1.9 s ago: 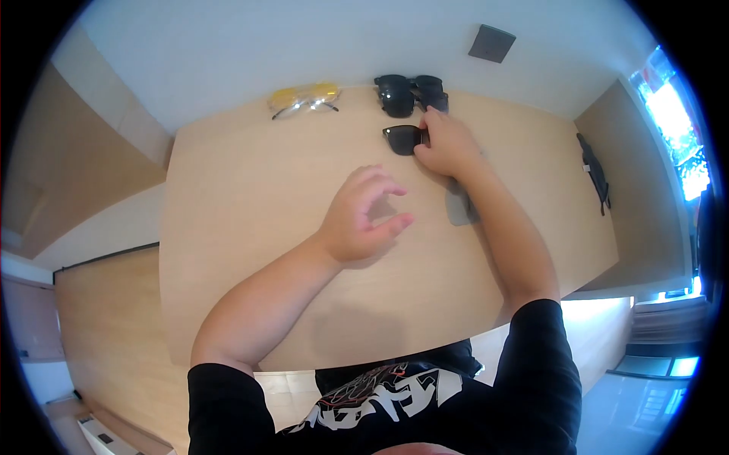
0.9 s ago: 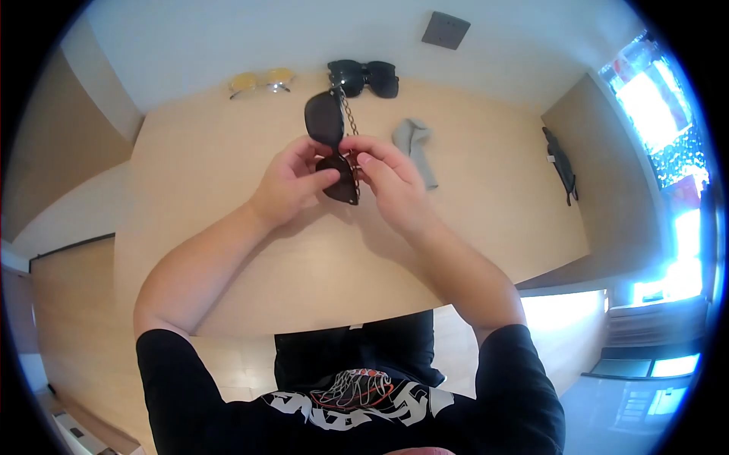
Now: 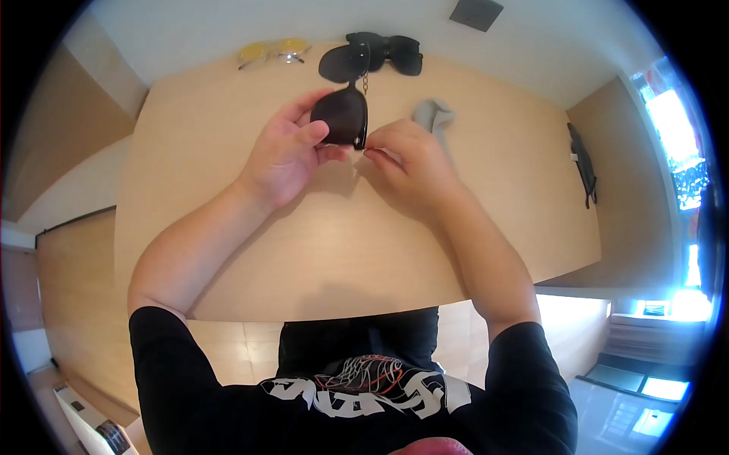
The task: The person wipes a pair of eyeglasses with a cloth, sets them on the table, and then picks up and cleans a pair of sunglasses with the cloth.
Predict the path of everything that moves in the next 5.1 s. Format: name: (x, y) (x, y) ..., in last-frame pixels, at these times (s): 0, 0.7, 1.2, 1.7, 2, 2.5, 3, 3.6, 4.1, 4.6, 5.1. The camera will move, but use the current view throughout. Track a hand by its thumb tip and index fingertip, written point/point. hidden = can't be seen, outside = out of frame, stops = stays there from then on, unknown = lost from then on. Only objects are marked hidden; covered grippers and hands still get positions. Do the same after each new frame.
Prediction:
black sunglasses with gold chain arms: (346, 89) (344, 96) (372, 122) (364, 118) (367, 111) (366, 100) (368, 110) (383, 123) (365, 104) (374, 98) (374, 110)
grey cleaning cloth: (434, 123) (434, 123) (434, 123) (434, 123) (434, 123) (434, 123) (434, 123) (434, 123) (434, 123) (431, 125) (390, 171)
left hand: (320, 124)/(334, 92) (332, 136)/(345, 99) (361, 185)/(367, 122) (332, 146)/(351, 114) (301, 129)/(322, 92) (307, 132)/(307, 97) (309, 139)/(312, 124) (326, 160)/(335, 144) (328, 172)/(333, 147) (339, 161)/(343, 141) (331, 160)/(335, 144)
right hand: (374, 154)/(371, 148) (357, 183)/(353, 170) (391, 138)/(396, 128) (403, 133)/(403, 128) (411, 134)/(415, 129) (411, 136)/(415, 135) (412, 136)/(413, 131) (413, 133)/(415, 121) (427, 141)/(432, 126) (441, 175)/(425, 162) (405, 157)/(435, 161)

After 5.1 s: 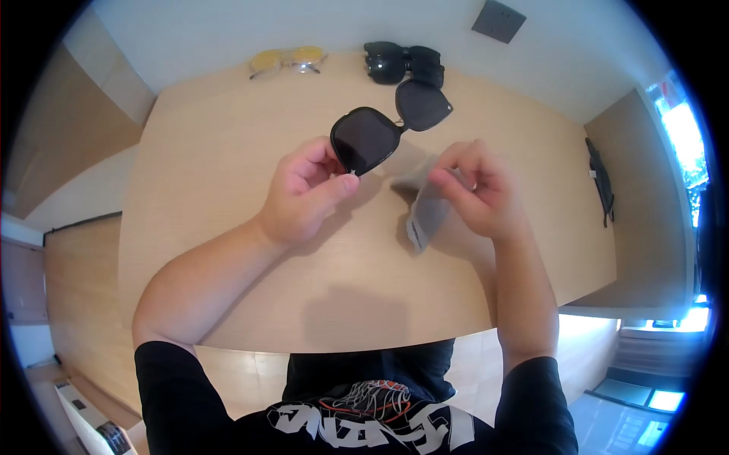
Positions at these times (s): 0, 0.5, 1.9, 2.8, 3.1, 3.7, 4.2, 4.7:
black sunglasses with gold chain arms: (400, 126) (375, 189) (369, 232) (370, 242) (367, 244) (365, 249) stops
grey cleaning cloth: (428, 207) (487, 217) (417, 234) (405, 240) (407, 238) (407, 240) (409, 238) (408, 245)
left hand: (351, 182)/(356, 163) (300, 136)/(331, 131) (355, 154)/(371, 174) (363, 156)/(377, 178) (366, 157)/(381, 177) (374, 158)/(398, 178) (373, 173)/(393, 188) (379, 165)/(397, 181)
right hand: (434, 180)/(466, 186) (498, 155)/(501, 154) (388, 205)/(402, 174) (373, 212)/(412, 193) (373, 214)/(404, 190) (369, 214)/(396, 193) (373, 213)/(399, 190) (369, 230)/(396, 171)

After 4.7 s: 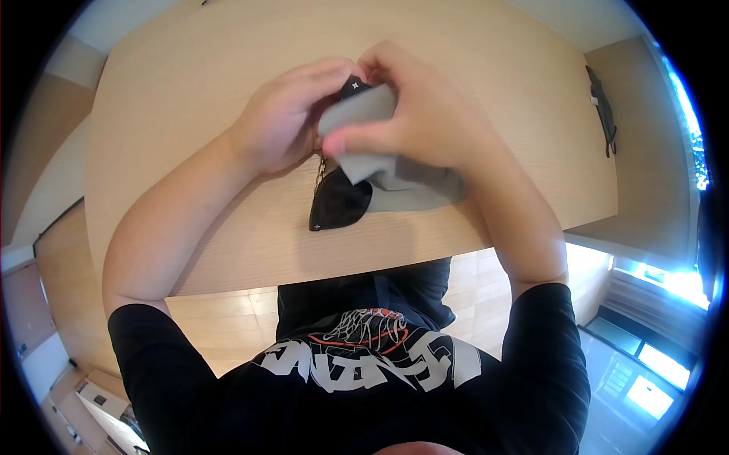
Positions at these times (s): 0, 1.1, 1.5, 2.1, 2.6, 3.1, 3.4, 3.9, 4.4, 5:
black sunglasses with gold chain arms: (338, 174) (343, 167) (343, 159) (340, 172) (340, 166) (337, 173) (338, 165) (336, 172) (338, 156) (338, 150)
grey cleaning cloth: (390, 162) (398, 142) (404, 143) (398, 168) (394, 145) (396, 168) (391, 145) (390, 166) (393, 153) (398, 164)
left hand: (340, 67)/(367, 84) (338, 67)/(359, 88) (330, 59)/(354, 82) (338, 61)/(360, 84) (341, 60)/(363, 82) (333, 63)/(356, 88) (334, 64)/(357, 84) (335, 61)/(360, 84) (334, 59)/(356, 82) (328, 50)/(350, 68)
right hand: (333, 146)/(365, 76) (351, 106)/(379, 49) (352, 117)/(372, 62) (345, 152)/(353, 90) (341, 116)/(373, 54) (340, 156)/(351, 64) (341, 124)/(367, 49) (332, 151)/(345, 65) (341, 133)/(360, 62) (344, 153)/(347, 88)

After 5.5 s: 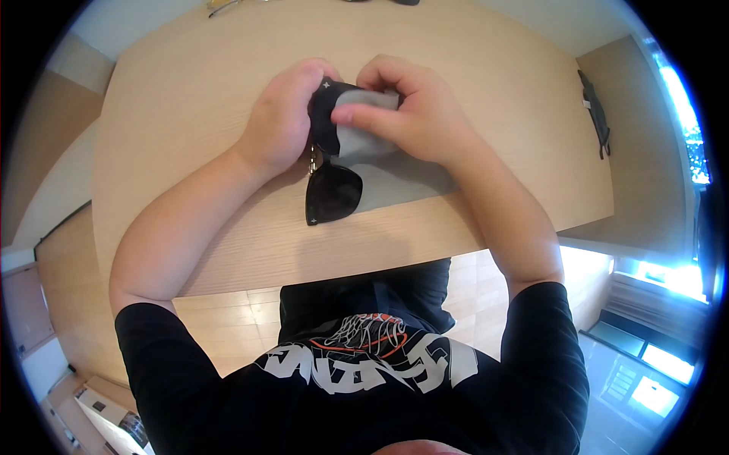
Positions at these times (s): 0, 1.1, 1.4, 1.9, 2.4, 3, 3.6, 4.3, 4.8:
black sunglasses with gold chain arms: (329, 158) (336, 164) (336, 162) (328, 146) (335, 170) (339, 188) (324, 158) (334, 123) (321, 100)
grey cleaning cloth: (387, 156) (389, 161) (389, 163) (397, 144) (399, 162) (409, 166) (410, 168) (391, 155) (368, 176)
left hand: (313, 69)/(340, 88) (315, 68)/(340, 88) (313, 65)/(338, 84) (291, 58)/(324, 73) (324, 77)/(351, 102) (342, 102)/(363, 124) (293, 62)/(324, 84) (279, 44)/(313, 54) (252, 35)/(282, 33)
right hand: (343, 128)/(359, 98) (331, 156)/(362, 78) (334, 146)/(366, 65) (348, 112)/(376, 86) (347, 137)/(367, 112) (360, 148)/(392, 129) (384, 135)/(397, 135) (358, 114)/(364, 98) (324, 144)/(343, 117)

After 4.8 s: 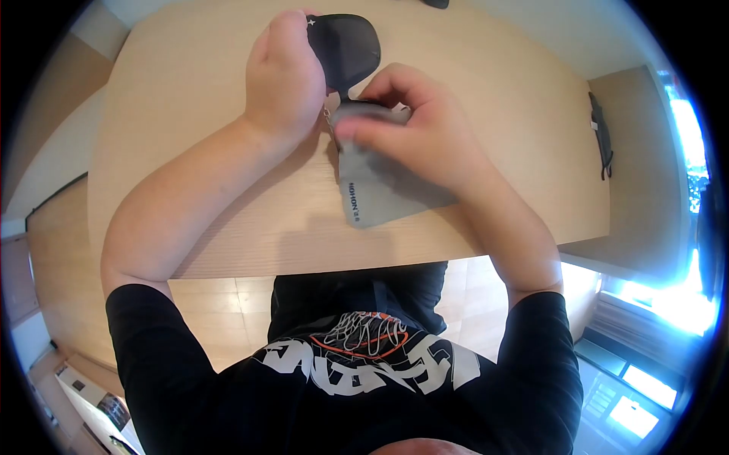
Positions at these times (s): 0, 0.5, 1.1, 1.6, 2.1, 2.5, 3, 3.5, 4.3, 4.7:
black sunglasses with gold chain arms: (344, 89) (341, 93) (341, 82) (336, 95) (329, 90) (326, 85) (333, 84) (334, 83) (335, 96) (326, 83)
grey cleaning cloth: (385, 171) (382, 180) (376, 170) (380, 183) (382, 173) (382, 173) (383, 170) (374, 169) (376, 186) (385, 180)
right hand: (345, 133)/(365, 108) (343, 134)/(364, 105) (345, 133)/(368, 112) (341, 141)/(358, 111) (350, 131)/(358, 105) (356, 123)/(354, 98) (364, 127)/(357, 100) (342, 144)/(354, 99) (341, 141)/(354, 105) (359, 135)/(356, 110)

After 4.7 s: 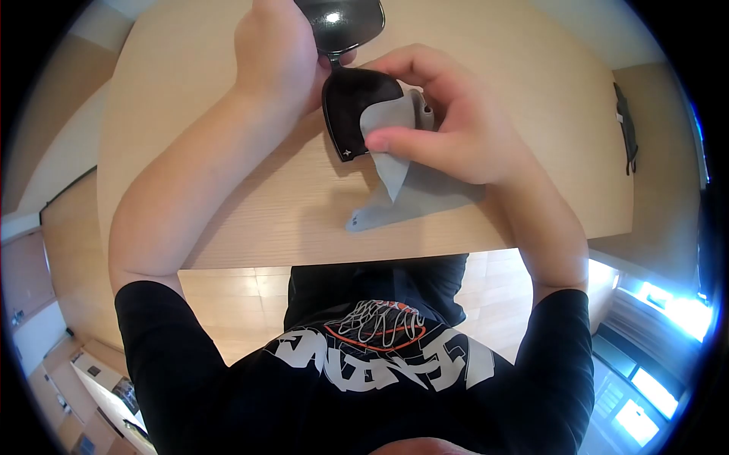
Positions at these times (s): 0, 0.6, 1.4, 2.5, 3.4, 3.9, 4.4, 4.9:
black sunglasses with gold chain arms: (339, 63) (353, 70) (345, 65) (331, 50) outside outside (368, 74) (347, 96)
grey cleaning cloth: (408, 171) (396, 170) (399, 165) (395, 163) (432, 120) (465, 94) (448, 129) (432, 140)
left hand: outside outside outside outside/(310, 3) (247, 6)/outside outside (361, 87)/(382, 1) (353, 56)/(370, 44)
right hand: (378, 119)/(374, 92) (360, 126)/(377, 88) (366, 122)/(382, 81) (369, 115)/(361, 86) (466, 77)/(449, 45) (514, 37)/(467, 16) (443, 81)/(391, 61) (421, 79)/(383, 71)

